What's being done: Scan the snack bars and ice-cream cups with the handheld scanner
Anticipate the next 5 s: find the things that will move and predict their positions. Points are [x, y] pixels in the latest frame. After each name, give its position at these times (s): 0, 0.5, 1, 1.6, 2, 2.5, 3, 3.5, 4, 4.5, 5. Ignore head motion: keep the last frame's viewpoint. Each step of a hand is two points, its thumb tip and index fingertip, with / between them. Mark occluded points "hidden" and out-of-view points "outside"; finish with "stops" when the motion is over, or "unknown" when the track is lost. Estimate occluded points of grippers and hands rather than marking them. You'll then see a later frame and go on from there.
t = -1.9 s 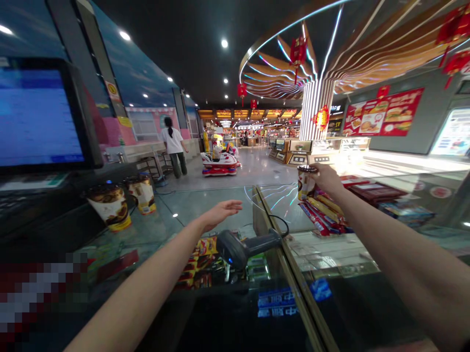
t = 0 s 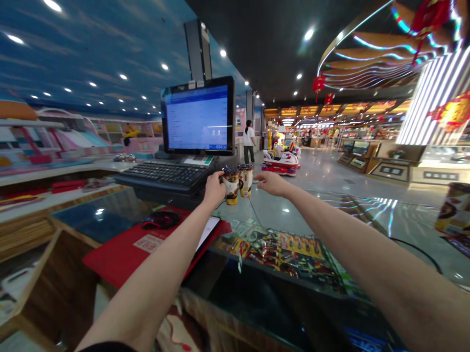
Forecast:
ice-cream cup with dark lid: [231, 186] [235, 187] [239, 189] [282, 195] [315, 196] [338, 199] [340, 204] [333, 207] [330, 210] [328, 210] [333, 208]
black handheld barcode scanner: [377, 260] [377, 260] [377, 260] [377, 260] [377, 260] [377, 260] [377, 260] [377, 260] [377, 260] [377, 260] [366, 240]

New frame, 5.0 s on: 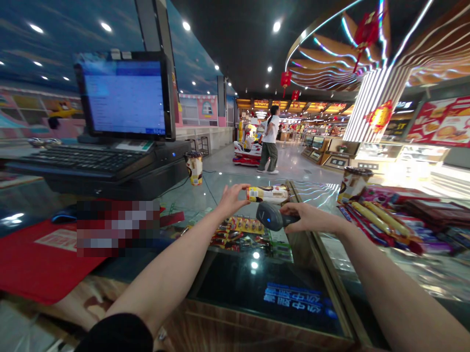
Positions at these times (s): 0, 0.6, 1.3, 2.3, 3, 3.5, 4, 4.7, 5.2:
ice-cream cup with dark lid: [268, 195] [267, 191] [266, 194] [271, 198] [265, 188] [257, 185] [264, 181] [316, 175] [326, 182]
black handheld barcode scanner: [277, 217] [278, 207] [278, 225] stops
left hand: [249, 202]/[251, 187] [248, 200]/[251, 187] [247, 202]/[249, 188] [253, 207]/[251, 194] [252, 202]/[253, 189] [252, 193]/[252, 175] [257, 185]/[261, 169] [309, 179]/[317, 167] [325, 188]/[328, 173]
right hand: [285, 232]/[277, 218] [288, 223]/[280, 212] [290, 244]/[283, 224] [291, 201]/[284, 196] [287, 196]/[280, 179] [270, 187]/[263, 169] [272, 181]/[264, 166] [325, 171]/[317, 160] [335, 177]/[326, 166]

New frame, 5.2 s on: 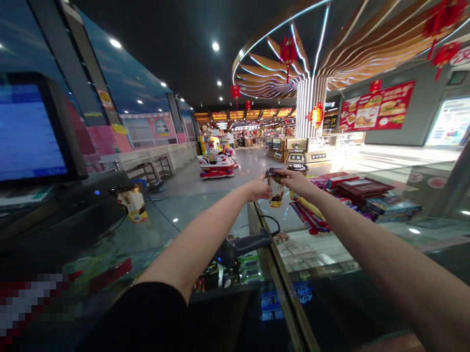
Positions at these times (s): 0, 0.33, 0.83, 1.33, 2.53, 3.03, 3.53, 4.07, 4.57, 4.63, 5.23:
left hand: [275, 195]/[276, 178] [276, 193]/[275, 176] [284, 191]/[282, 176] [286, 188]/[274, 176] [291, 183]/[283, 176] unknown
right hand: [282, 182]/[274, 172] [281, 181]/[274, 170] [286, 183]/[278, 171] [286, 184]/[278, 171] [288, 185]/[277, 170] [287, 186]/[279, 171] [288, 194]/[277, 183] [262, 201]/[250, 192] [225, 206]/[214, 198] [219, 206]/[208, 199] [168, 210]/[159, 204]

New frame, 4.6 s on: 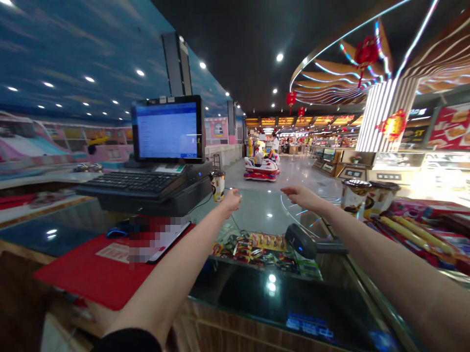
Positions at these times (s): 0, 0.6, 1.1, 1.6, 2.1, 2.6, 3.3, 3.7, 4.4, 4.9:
ice-cream cup with dark lid: [218, 186] [218, 187] [219, 188] [222, 190] [248, 195] [275, 199] [296, 204] [297, 208] [298, 209] [301, 208]
left hand: [242, 202]/[239, 190] [219, 193]/[212, 184] [222, 189]/[215, 184] [229, 191]/[224, 185] [247, 202]/[248, 189] [272, 208]/[273, 189] [277, 217]/[284, 202] [275, 217]/[283, 202] [280, 214]/[280, 201] [284, 216]/[281, 200]
right hand: [290, 198]/[279, 191] [245, 192]/[237, 186] [225, 192]/[226, 181] [225, 193]/[222, 186] [254, 196]/[253, 192] [285, 194]/[278, 180] [317, 213]/[314, 203] [317, 216]/[313, 211] [321, 216]/[315, 211] [324, 211]/[319, 209]

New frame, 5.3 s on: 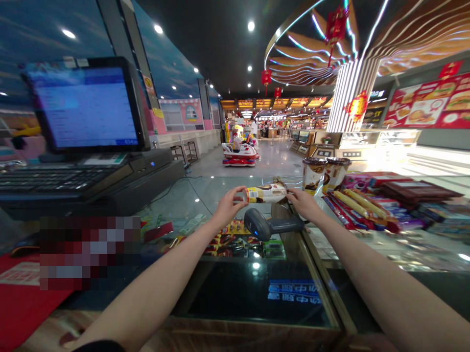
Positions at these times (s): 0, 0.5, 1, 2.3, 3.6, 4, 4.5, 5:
ice-cream cup with dark lid: [267, 194] [257, 191] [251, 192] [252, 191] [251, 192] [255, 194] [259, 196] [257, 191]
black handheld barcode scanner: [266, 225] [266, 225] [265, 225] [264, 209] [265, 230] stops
left hand: [247, 205]/[246, 189] [239, 201]/[239, 186] [232, 203]/[231, 188] [231, 204]/[233, 188] [232, 204]/[233, 187] [234, 206]/[237, 192] [240, 209]/[242, 195] [246, 205]/[241, 195]
right hand: [287, 196]/[282, 193] [281, 223]/[270, 205] [279, 238]/[265, 219] [274, 224]/[265, 210] [273, 229]/[264, 220] [279, 202]/[274, 193] [277, 199]/[271, 189] [278, 191]/[272, 178]

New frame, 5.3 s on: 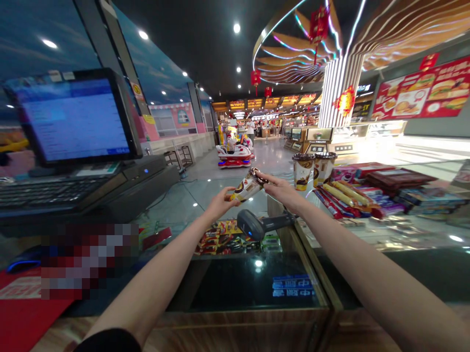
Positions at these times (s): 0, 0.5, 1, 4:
ice-cream cup with dark lid: [249, 186] [242, 185] [262, 169] [317, 176]
left hand: [240, 203]/[238, 191] [239, 194]/[235, 179] [259, 178]/[257, 168] [285, 187]/[280, 173]
right hand: [263, 186]/[255, 173] [255, 181]/[254, 169] [271, 173]/[272, 149] [328, 184]/[324, 171]

